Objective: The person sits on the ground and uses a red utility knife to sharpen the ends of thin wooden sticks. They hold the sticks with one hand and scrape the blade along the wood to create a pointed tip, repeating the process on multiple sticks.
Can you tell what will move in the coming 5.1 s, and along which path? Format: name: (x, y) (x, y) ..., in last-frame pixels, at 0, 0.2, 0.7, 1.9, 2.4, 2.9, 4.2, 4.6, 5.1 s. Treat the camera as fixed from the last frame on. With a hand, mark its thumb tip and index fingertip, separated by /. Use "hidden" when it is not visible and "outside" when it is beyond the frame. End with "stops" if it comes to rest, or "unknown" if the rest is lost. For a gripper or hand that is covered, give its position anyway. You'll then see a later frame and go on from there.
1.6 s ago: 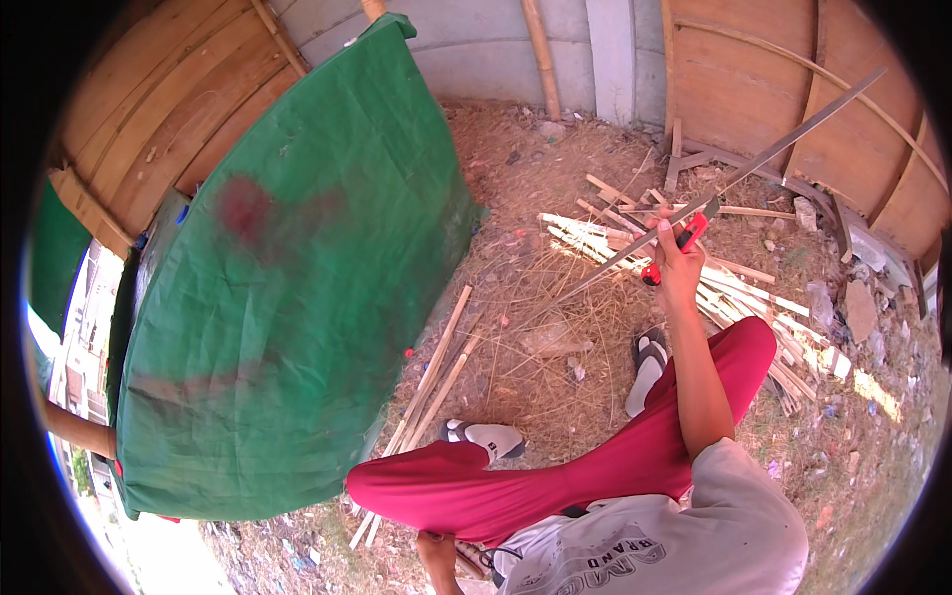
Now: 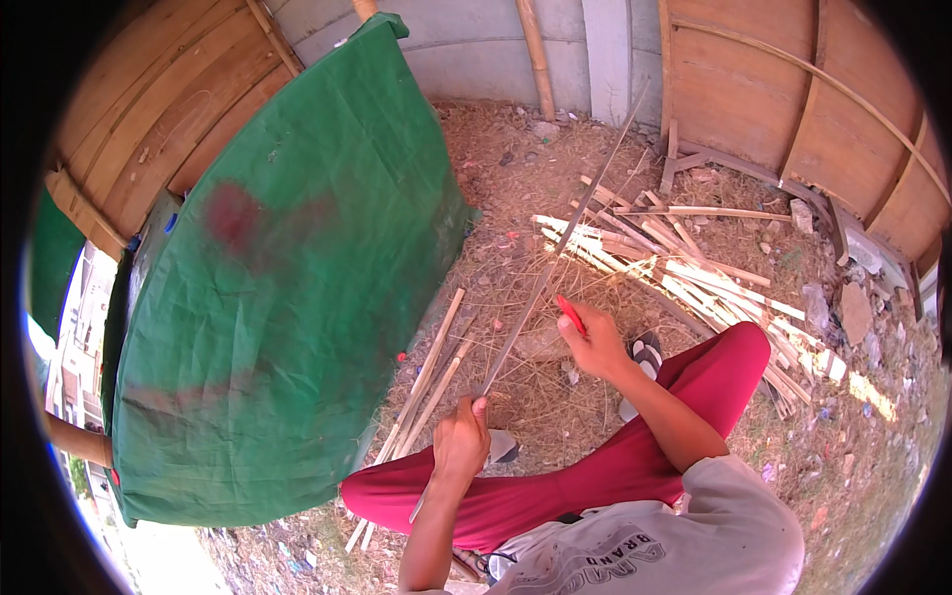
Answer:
long flat bamboo stick: (524, 318) (522, 331) (514, 357) (523, 408) (528, 441) (488, 412) (499, 415) (512, 422) (540, 446)
red utility knife: (573, 317) (564, 322) (539, 344) (563, 336) (591, 304) (614, 304) (532, 363) (559, 332) (617, 290)
left hand: (483, 400)/(474, 402) (477, 423)/(474, 432) (482, 459)/(482, 469) (480, 520)/(480, 533) (458, 578)/(459, 583) (448, 557)/(459, 568) (496, 515)/(484, 516) (488, 542)/(478, 543) (461, 590)/(460, 587)
right hand: (557, 321)/(556, 312) (557, 325)/(559, 306) (536, 352)/(546, 336) (553, 344)/(560, 338) (584, 308)/(603, 314) (606, 303)/(621, 305) (531, 371)/(538, 359) (553, 337)/(563, 332) (612, 290)/(628, 298)

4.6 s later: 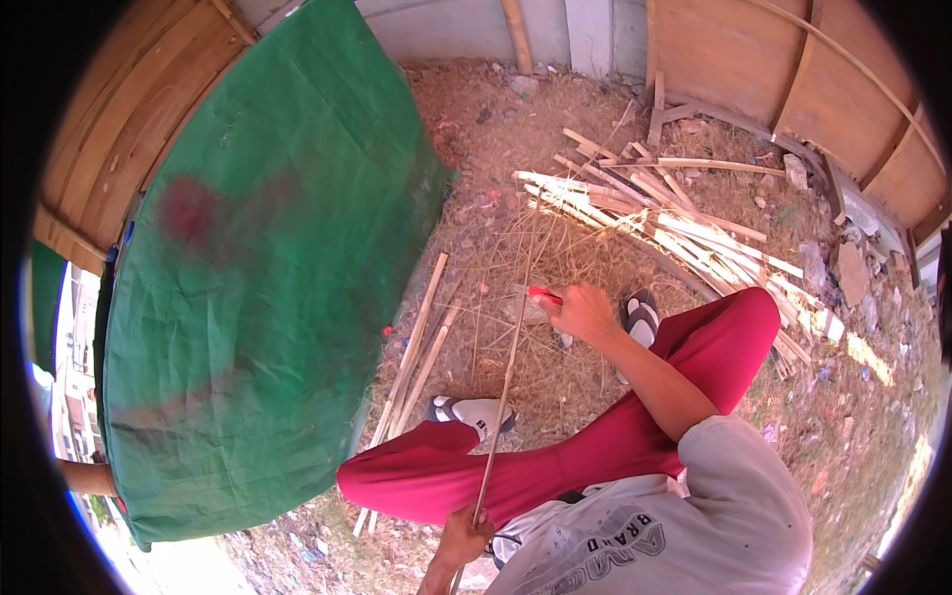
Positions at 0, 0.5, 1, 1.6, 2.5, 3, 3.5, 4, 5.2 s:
long flat bamboo stick: (504, 396) (536, 417) (493, 391) (499, 387) (503, 384) (495, 388) (482, 349) (495, 344) (523, 341)
red utility knife: (547, 296) (607, 248) (605, 262) (602, 279) (600, 275) (601, 266) (570, 268) (551, 296) (573, 291)
left hand: (491, 524)/(480, 526) (468, 574)/(467, 571) (468, 553)/(461, 555) (489, 538)/(475, 537) (491, 532)/(480, 531) (492, 525)/(482, 524) (509, 490)/(504, 492) (511, 488)/(509, 485) (504, 446)/(480, 433)
right hand: (542, 302)/(552, 296) (602, 248)/(620, 256) (628, 271)/(638, 270) (595, 260)/(589, 269) (593, 262)/(586, 249) (592, 253)/(591, 241) (563, 271)/(564, 272) (531, 301)/(529, 306) (544, 294)/(547, 295)

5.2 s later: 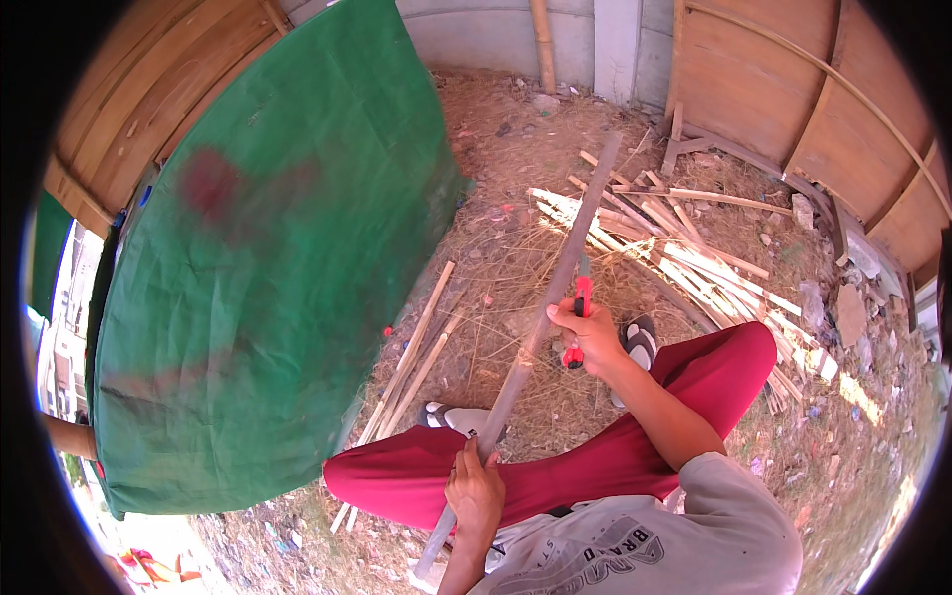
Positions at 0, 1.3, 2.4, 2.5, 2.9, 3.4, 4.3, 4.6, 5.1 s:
long flat bamboo stick: (527, 354) (517, 392) (483, 395) (484, 390) (493, 375) (501, 389) (518, 439) (493, 406) (502, 382)
red utility knife: (580, 309) (541, 337) (576, 290) (571, 294) (533, 351) (528, 359) (604, 283) (596, 280) (538, 358)
left hand: (498, 455)/(475, 440) (498, 481)/(501, 487) (490, 508)/(479, 513) (497, 496)/(480, 498) (510, 467)/(485, 480) (504, 478)/(488, 483) (458, 574)/(453, 573) (473, 525)/(458, 525) (506, 458)/(495, 465)
right hand: (552, 310)/(554, 311) (532, 347)/(543, 340) (573, 293)/(584, 290) (561, 301)/(568, 296) (527, 358)/(528, 350) (523, 369)/(532, 358) (596, 283)/(609, 292) (589, 283)/(603, 286) (532, 366)/(534, 356)

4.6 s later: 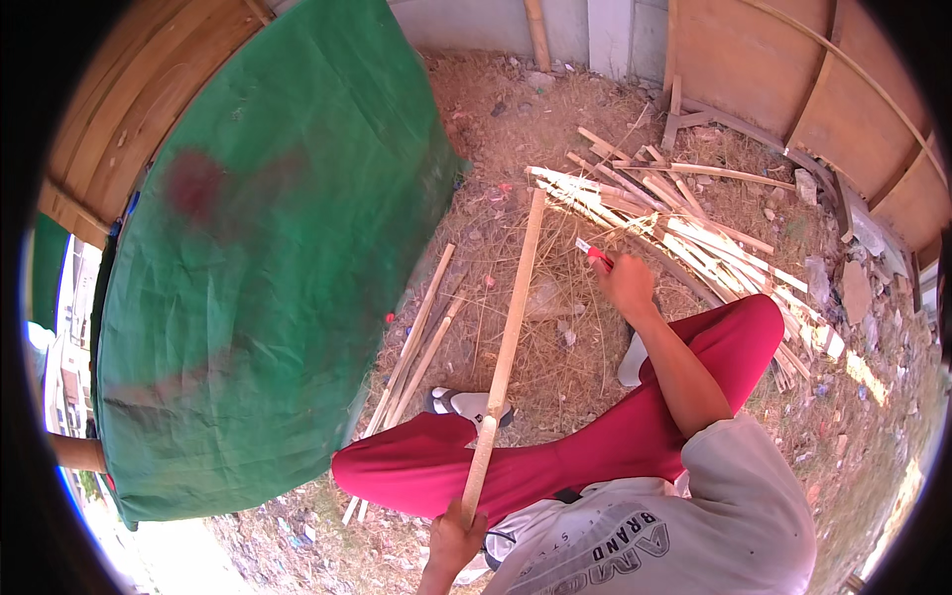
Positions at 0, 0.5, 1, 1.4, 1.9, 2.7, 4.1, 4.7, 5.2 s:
long flat bamboo stick: (498, 390) (507, 365) (511, 376) (520, 386) (535, 418) (487, 346) (500, 340) (523, 340) (508, 342)
red utility knife: (599, 257) (542, 339) (536, 343) (558, 304) (602, 262) (582, 277) (578, 273) (573, 293) (555, 327)
left hand: (483, 513)/(467, 514) (514, 443)/(502, 451) (526, 463)/(503, 470) (519, 489)/(498, 491) (496, 558)/(481, 561) (503, 461)/(484, 456) (510, 445)/(490, 430) (518, 438)/(503, 425) (511, 424)/(496, 430)
right hand: (592, 261)/(607, 263) (537, 348)/(538, 337) (531, 352)/(535, 339) (550, 318)/(558, 311) (595, 262)/(608, 271) (574, 278)/(584, 277) (579, 277)/(573, 249) (562, 292)/(560, 290) (546, 330)/(546, 322)

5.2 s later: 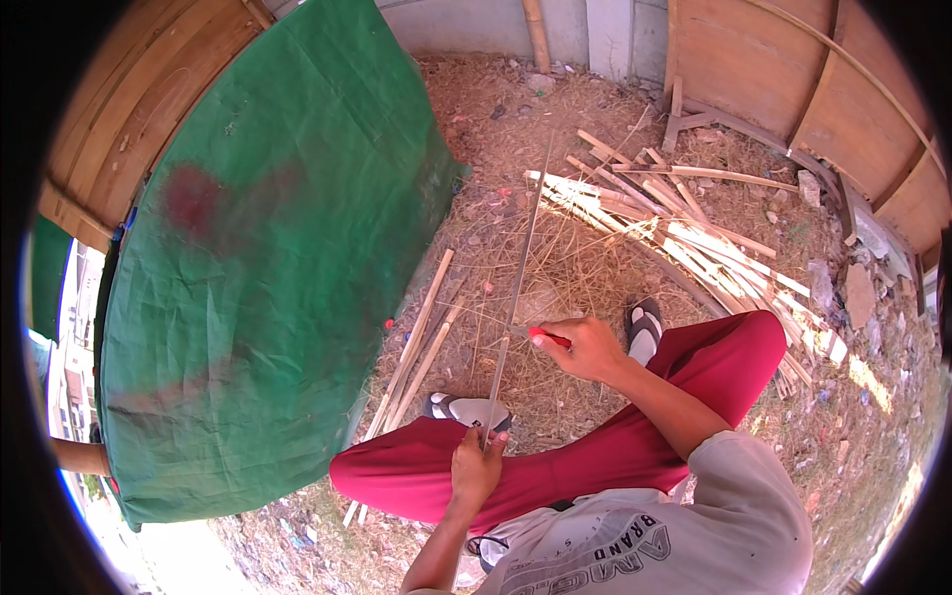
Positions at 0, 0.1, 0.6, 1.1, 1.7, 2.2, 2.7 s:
long flat bamboo stick: (503, 351) (508, 354) (510, 357) (515, 386) (503, 423) (460, 393) (473, 379)
red utility knife: (549, 338) (548, 336) (534, 338) (554, 307) (606, 268) (602, 291) (586, 264)
left hand: (505, 433)/(491, 438) (509, 434)/(493, 441) (514, 448)/(494, 458) (507, 493)/(487, 506) (454, 565)/(446, 568) (456, 539)/(448, 543) (471, 512)/(457, 523)
right hand: (539, 341)/(540, 332) (538, 342)/(537, 331) (530, 347)/(535, 332) (550, 305)/(557, 298) (596, 270)/(606, 272) (603, 296)/(603, 290) (581, 264)/(585, 258)

